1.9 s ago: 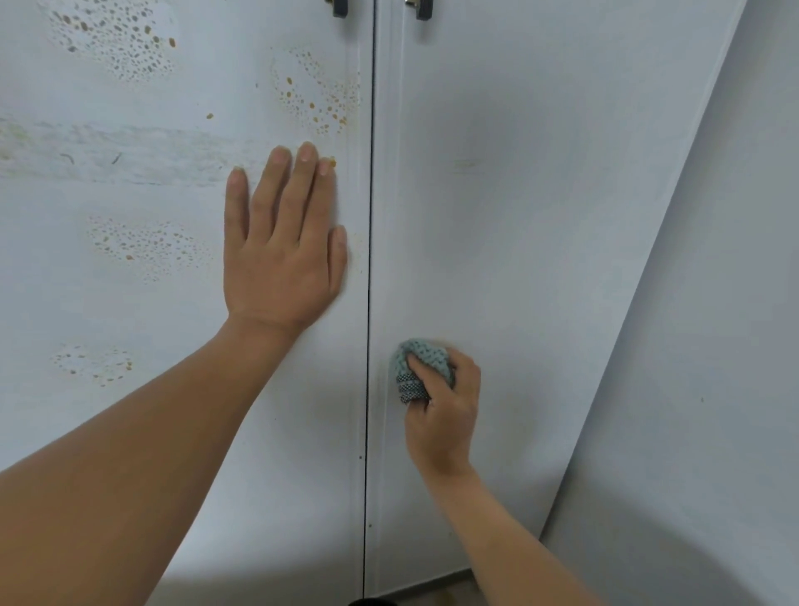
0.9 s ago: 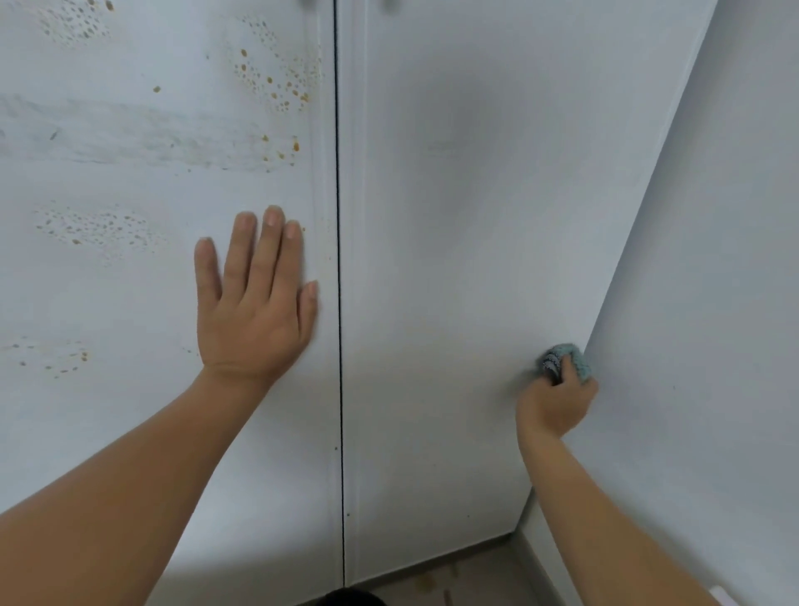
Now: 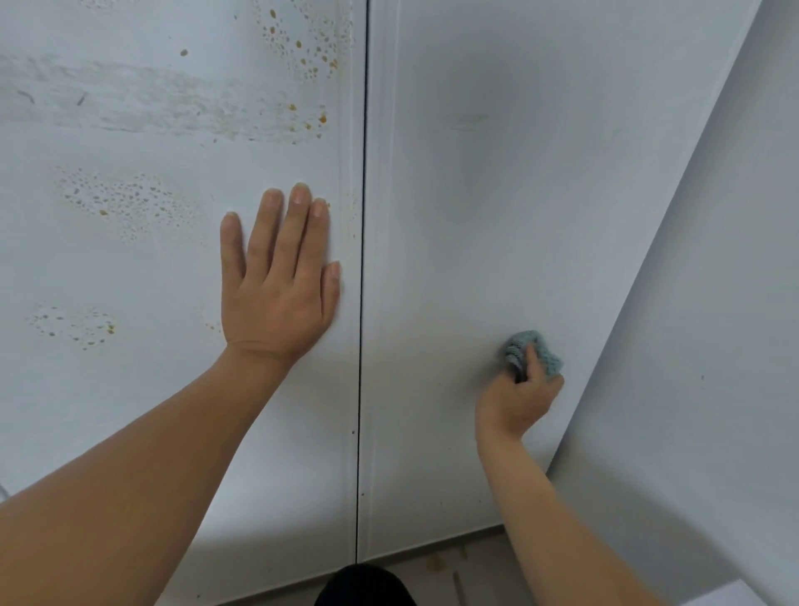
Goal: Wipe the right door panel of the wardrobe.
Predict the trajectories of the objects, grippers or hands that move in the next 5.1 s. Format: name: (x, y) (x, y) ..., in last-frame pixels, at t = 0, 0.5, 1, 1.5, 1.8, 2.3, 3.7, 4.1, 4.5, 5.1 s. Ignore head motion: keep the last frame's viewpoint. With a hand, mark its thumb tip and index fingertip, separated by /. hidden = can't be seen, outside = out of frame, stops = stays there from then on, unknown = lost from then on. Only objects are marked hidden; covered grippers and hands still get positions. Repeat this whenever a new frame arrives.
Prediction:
teal knitted rag: (529, 354) (476, 363) (400, 390) (393, 429) (597, 389) (532, 396) (453, 402) (397, 389) (383, 415) (587, 417)
right hand: (510, 369)/(526, 344) (461, 386)/(467, 351) (401, 386)/(394, 373) (402, 422)/(394, 412) (591, 402)/(592, 387) (533, 421)/(532, 397) (450, 431)/(445, 397) (402, 403)/(393, 382) (390, 410)/(382, 404) (573, 427)/(586, 415)

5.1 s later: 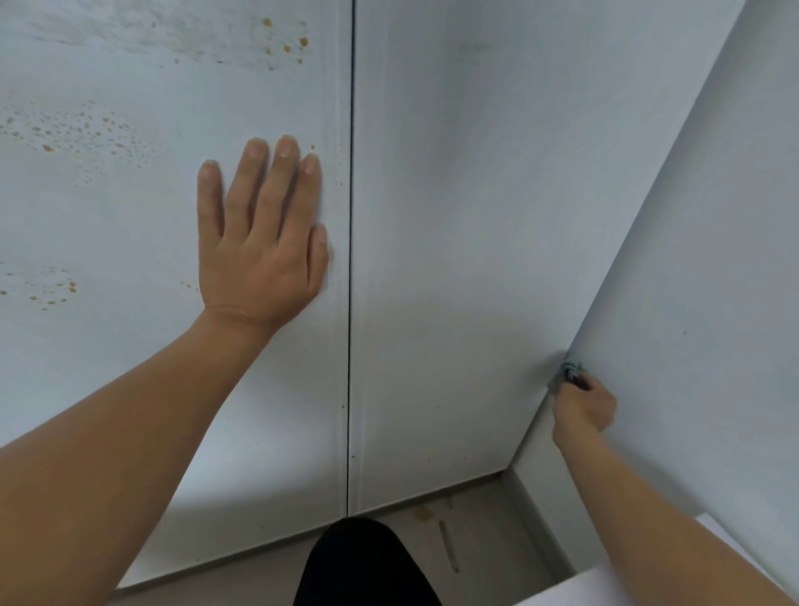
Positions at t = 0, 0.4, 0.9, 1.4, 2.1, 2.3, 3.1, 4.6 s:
teal knitted rag: (571, 374) (500, 372) (488, 360) (369, 393) (564, 410) (547, 378) (447, 395) (444, 411)
left hand: (298, 216)/(287, 149) (298, 216)/(287, 149) (300, 217)/(290, 153) (300, 220)/(288, 156) (329, 277)/(337, 246) (333, 288)/(341, 257) (343, 303)/(349, 254) (344, 317)/(352, 268)
right hand: (558, 382)/(570, 371) (498, 391)/(499, 374) (484, 375)/(486, 357) (381, 397)/(367, 387) (553, 415)/(570, 403) (540, 396)/(557, 382) (431, 417)/(445, 385) (428, 429)/(441, 403)

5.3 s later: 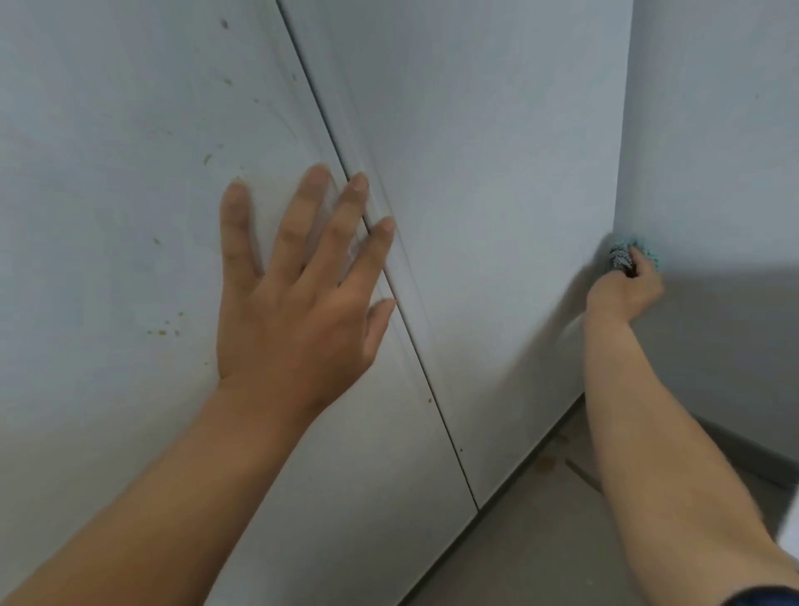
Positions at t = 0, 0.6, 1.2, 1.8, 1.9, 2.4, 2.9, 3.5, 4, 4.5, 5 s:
teal knitted rag: (632, 257) (595, 278) (538, 326) (607, 306) (582, 328) (555, 363) (608, 332) (556, 407) (559, 416) (562, 424) (510, 486)
right hand: (612, 280)/(624, 251) (580, 311)/(584, 270) (529, 354)/(537, 318) (591, 330)/(598, 303) (563, 347)/(573, 323) (546, 388)/(551, 355) (592, 350)/(600, 331) (547, 427)/(551, 402) unknown

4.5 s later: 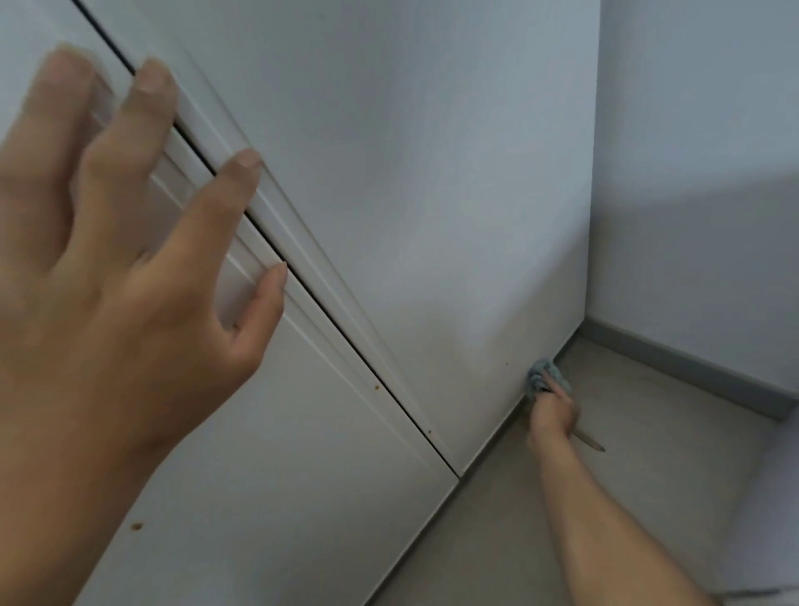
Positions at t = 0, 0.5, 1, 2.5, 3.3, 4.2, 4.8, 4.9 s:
teal knitted rag: (546, 379) (493, 450) (572, 309) (534, 398) (456, 432) (490, 339) (548, 219) (524, 244)
left hand: (264, 259)/(240, 159) (258, 255)/(228, 167) (262, 254)/(213, 170) stops
right hand: (532, 394)/(539, 370) (485, 469)/(490, 439) (560, 343)/(562, 308) (513, 421)/(521, 391) (446, 474)/(445, 420) (475, 379)/(478, 332) (532, 254)/(537, 215) (504, 284)/(511, 244)

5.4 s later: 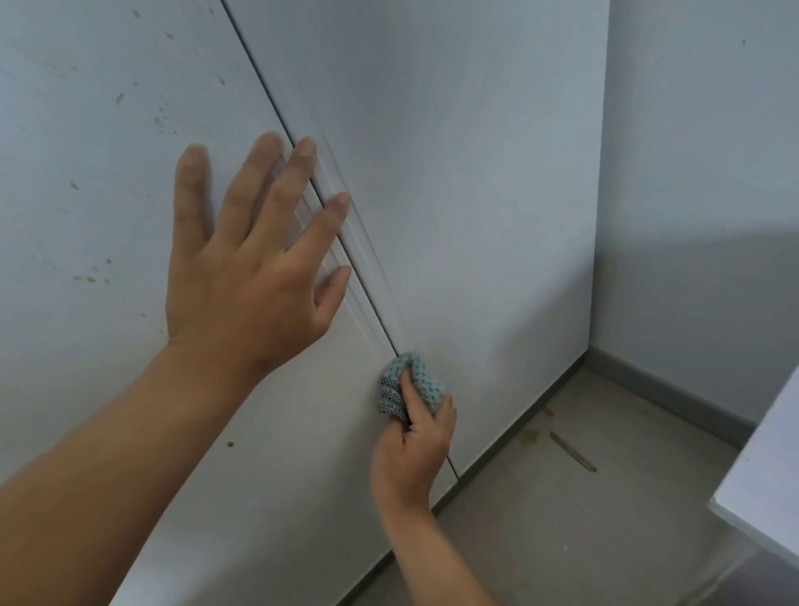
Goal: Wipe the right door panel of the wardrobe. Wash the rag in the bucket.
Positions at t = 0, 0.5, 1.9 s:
teal knitted rag: (409, 386) (504, 328) hidden
left hand: (331, 249)/(317, 190) (329, 250)/(314, 208) unknown
right hand: (401, 420)/(406, 363) (497, 341)/(502, 323) unknown

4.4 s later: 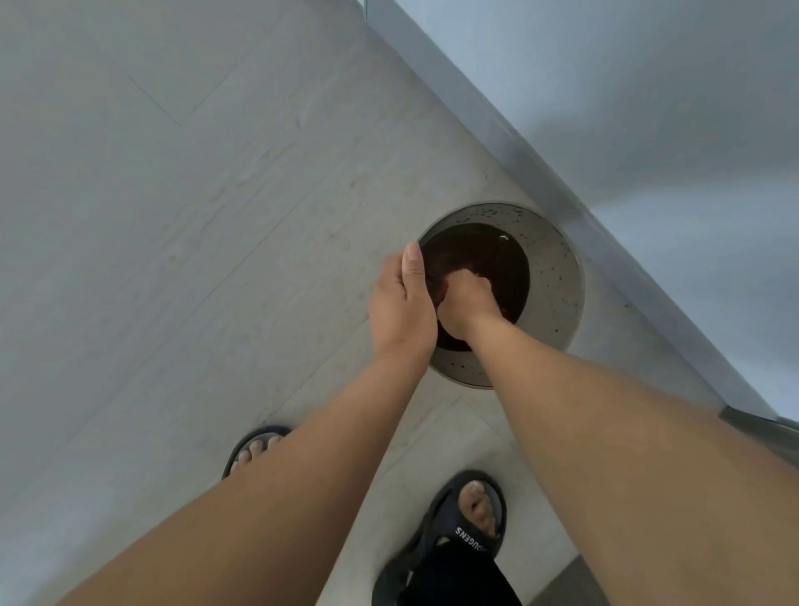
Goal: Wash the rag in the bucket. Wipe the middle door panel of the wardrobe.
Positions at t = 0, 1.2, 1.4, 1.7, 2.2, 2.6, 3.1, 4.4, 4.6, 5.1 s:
teal knitted rag: hidden (503, 315) (495, 296) (504, 280) (469, 314) (488, 318) (585, 282) hidden hidden hidden
left hand: (407, 243)/(428, 273) (477, 311)/(485, 305) (497, 328)/(506, 317) (498, 332)/(522, 314) (469, 341)/(503, 341) (461, 331)/(495, 280) (416, 239)/(420, 263) unknown
right hand: (440, 296)/(441, 295) (513, 297)/(521, 298) (499, 305)/(511, 327) (494, 266)/(500, 262) (498, 298)/(478, 301) (469, 254)/(458, 263) (556, 244)/(526, 288) unknown

